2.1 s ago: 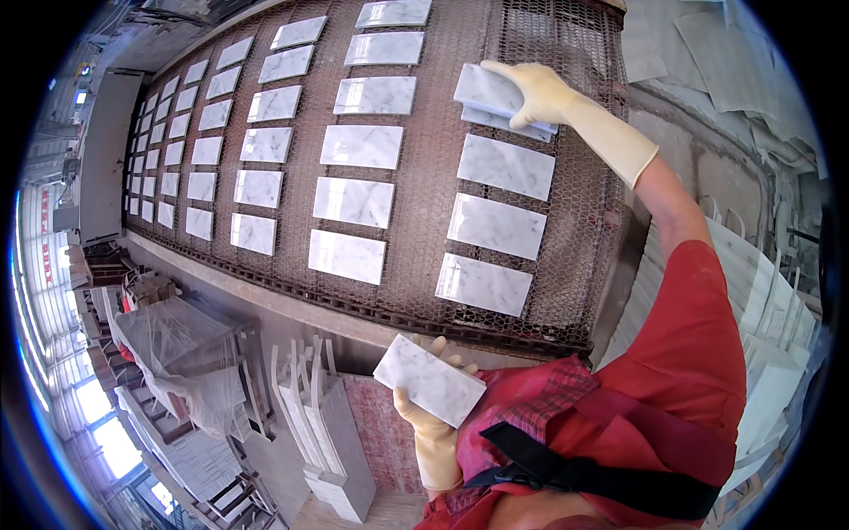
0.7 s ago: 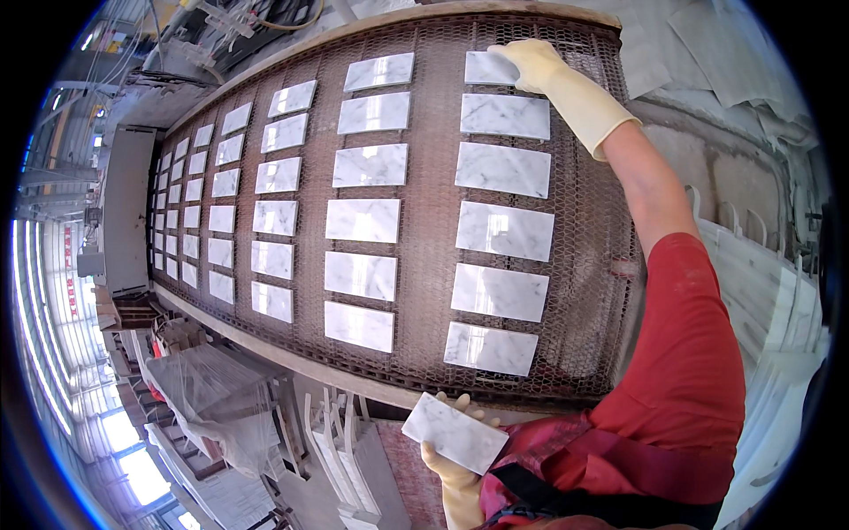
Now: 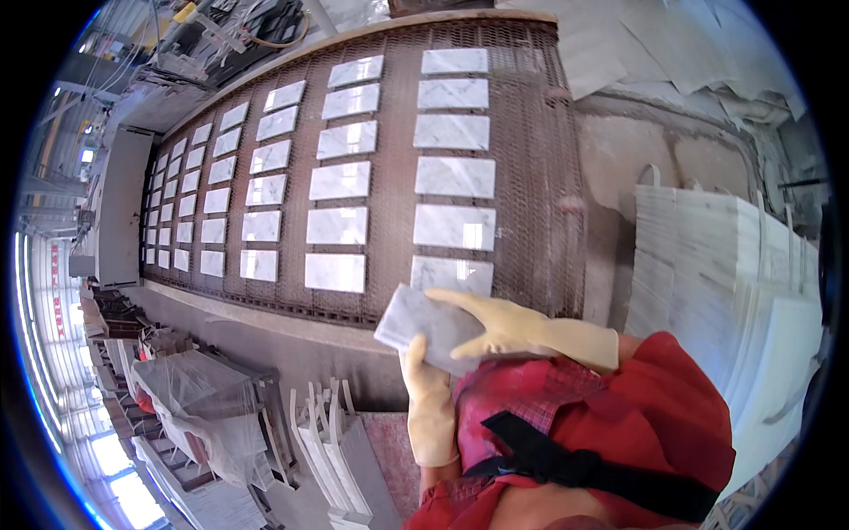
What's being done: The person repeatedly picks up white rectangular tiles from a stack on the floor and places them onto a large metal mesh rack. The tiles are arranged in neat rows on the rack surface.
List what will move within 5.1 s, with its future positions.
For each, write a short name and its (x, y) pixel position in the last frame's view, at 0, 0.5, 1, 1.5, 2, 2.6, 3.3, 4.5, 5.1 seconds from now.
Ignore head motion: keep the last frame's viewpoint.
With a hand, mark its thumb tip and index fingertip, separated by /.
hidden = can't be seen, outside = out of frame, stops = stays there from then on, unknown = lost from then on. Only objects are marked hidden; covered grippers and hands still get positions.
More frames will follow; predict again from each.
stack of white marble tiles: (427, 329) (440, 355) (447, 338) (484, 324) (500, 315) (573, 257) (565, 267) (566, 187) (563, 169)
left hand: (417, 337)/(421, 302) (435, 347)/(421, 328) (450, 334)/(429, 312) (480, 336)/(447, 301) (487, 319)/(463, 294) (426, 339)/(438, 320) (422, 352)/(433, 333) (422, 361)/(429, 343) (430, 360)/(437, 343)
right hand: (459, 357)/(433, 288) (454, 392)/(428, 321) (468, 385)/(442, 305) (497, 364)/(460, 310) (506, 350)/(473, 301) (579, 294)/(570, 228) (583, 289)/(555, 236) (582, 210)/(557, 162) (579, 188)/(555, 144)

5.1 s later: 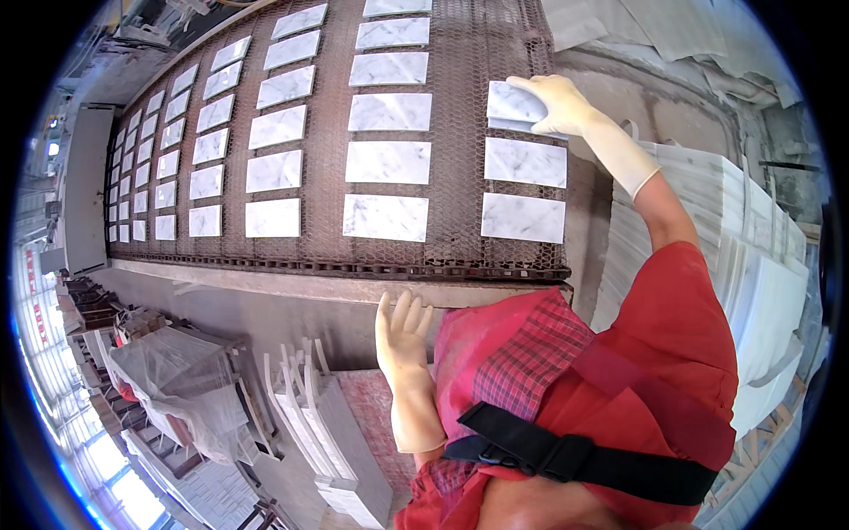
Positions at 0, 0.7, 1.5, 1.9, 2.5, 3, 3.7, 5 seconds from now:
stack of white marble tiles: (520, 103) (519, 74) (415, 58) stops
white marble tile: (525, 126) (396, 101) stops
stack of white marble tiles: hidden hidden hidden hidden hidden hidden (334, 489) (257, 404)
left hand: (376, 313)/(385, 294) (387, 305)/(396, 290) (399, 311)/(426, 317) (361, 342)/(395, 355) (287, 412)/(290, 397) (324, 463)/(325, 473) (328, 484)/(329, 482) (252, 421)/(260, 397)
right hand: (539, 124)/(510, 76) (536, 89)/(510, 54) (543, 91)/(540, 72) (438, 197)/(417, 177) (282, 351)/(270, 339) (287, 399)/(285, 390) (295, 364)/(295, 354) (263, 419)/(266, 385)

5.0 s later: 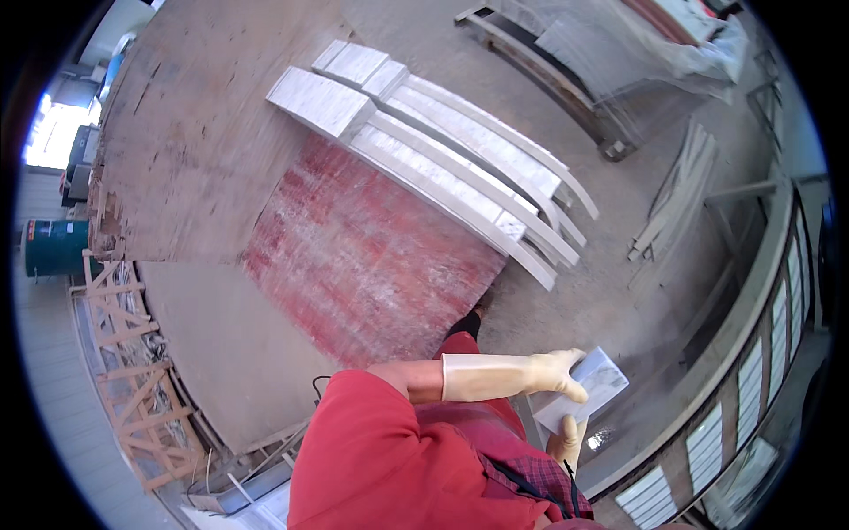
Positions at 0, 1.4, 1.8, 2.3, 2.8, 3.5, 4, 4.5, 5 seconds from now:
stack of white marble tiles: (584, 388) (537, 528) outside outside outside outside outside outside outside
left hand: (583, 400)/(584, 359) outside/(550, 508) outside/(569, 511) outside outside outside outside outside outside
right hand: (567, 420)/(580, 387) (493, 528)/(561, 526) outside outside outside outside outside outside outside

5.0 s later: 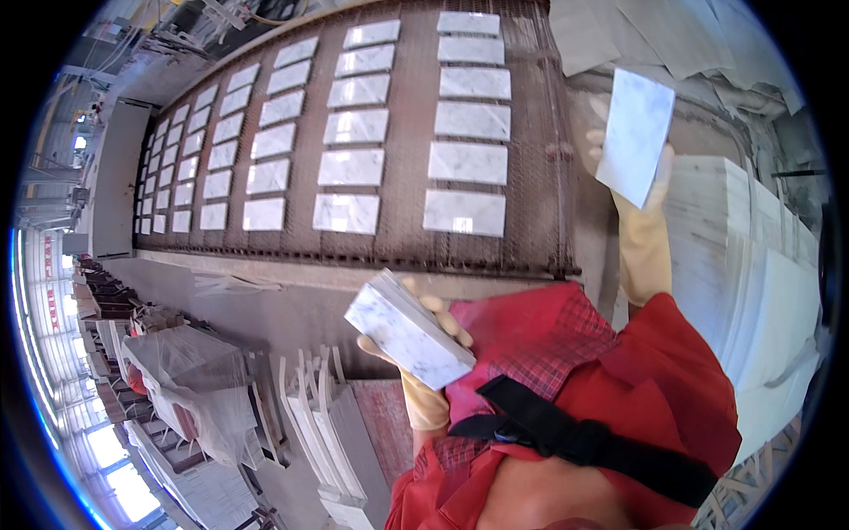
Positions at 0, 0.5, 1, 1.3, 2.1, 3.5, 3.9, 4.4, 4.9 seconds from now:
stack of white marble tiles: (409, 330) (396, 350) (412, 324) (416, 324) (427, 325) (438, 307) (436, 308) (450, 292) (478, 259)
white marble tile: (635, 136) (564, 195) (550, 215) (551, 216) (557, 223) (564, 227) (568, 230) stops
left hand: (355, 342)/(406, 279) (342, 365)/(381, 296) (356, 336)/(404, 270) (358, 337)/(406, 272) (371, 337)/(418, 275) (386, 312)/(432, 260) (382, 313)/(428, 260) (407, 293)/(443, 249) (491, 253)/(472, 236)
right hand: (668, 140)/(613, 99) (566, 223)/(560, 165) (555, 238)/(541, 193) (554, 240)/(539, 192) (564, 245)/(553, 198) (586, 246)/(579, 200) (589, 253)/(579, 209) (563, 254)/(559, 198) (485, 290)/(478, 214)

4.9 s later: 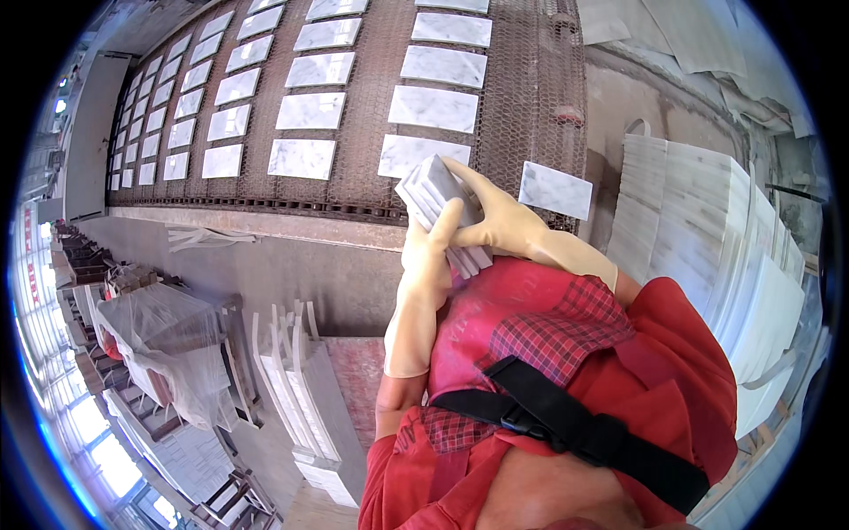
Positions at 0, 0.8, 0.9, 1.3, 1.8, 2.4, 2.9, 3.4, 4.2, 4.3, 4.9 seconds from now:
stack of white marble tiles: (442, 209) (448, 230) (449, 228) (445, 236) (446, 238) (439, 208) (482, 194) (542, 141) (548, 57) (546, 60) (551, 28)
white marble tile: hidden (541, 125) (549, 129) (548, 137) (553, 93) (559, 97) stops
left hand: (455, 203)/(437, 184) (447, 215)/(466, 201) (446, 214)/(468, 201) (443, 223)/(457, 207) (442, 228)/(458, 212) (452, 198)/(427, 190) (489, 198)/(449, 175) (473, 202)/(449, 167) (466, 218)/(451, 196) (468, 216)/(453, 195) (478, 221)/(461, 200)
right hand: (446, 245)/(446, 160) (542, 161)/(536, 95) (556, 157)/(538, 99) (554, 159)/(535, 108) (558, 116)/(537, 69) (463, 256)/(442, 193) (491, 225)/(460, 175) (576, 131)/(506, 126) (551, 82)/(538, 39) (549, 83)/(535, 40) (557, 47)/(542, 12)

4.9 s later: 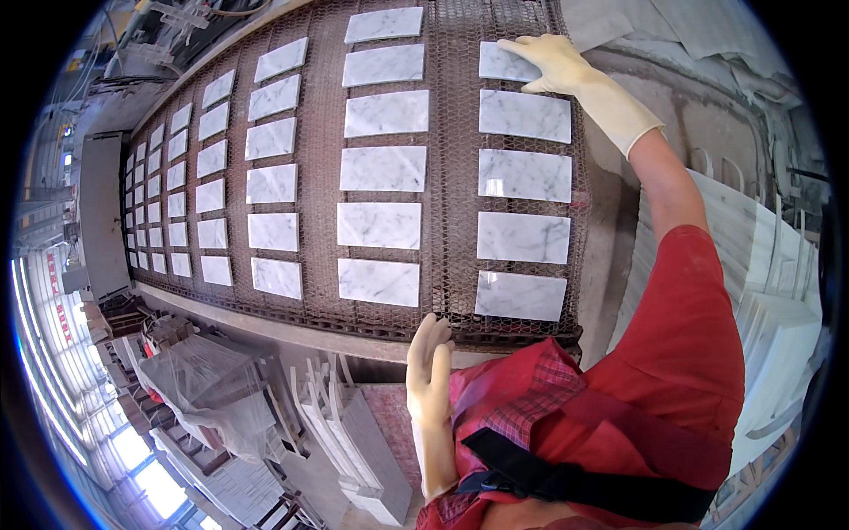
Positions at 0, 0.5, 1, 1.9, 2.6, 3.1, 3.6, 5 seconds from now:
bundle of white marble tiles: hidden hidden hidden hidden (358, 493) (358, 493) (361, 496) (365, 477)
left hand: (440, 346)/(426, 318) (436, 353)/(426, 324) (403, 393)/(400, 371) (302, 489)/(296, 478) (336, 488)/(342, 483) (351, 486)/(349, 495) (354, 492)/(352, 490) (353, 479)/(366, 487)
right hand: (530, 84)/(504, 41) (581, 113)/(580, 81) (477, 308)/(462, 279) (311, 448)/(300, 454) (322, 449)/(323, 450) (345, 441)/(344, 434) stops

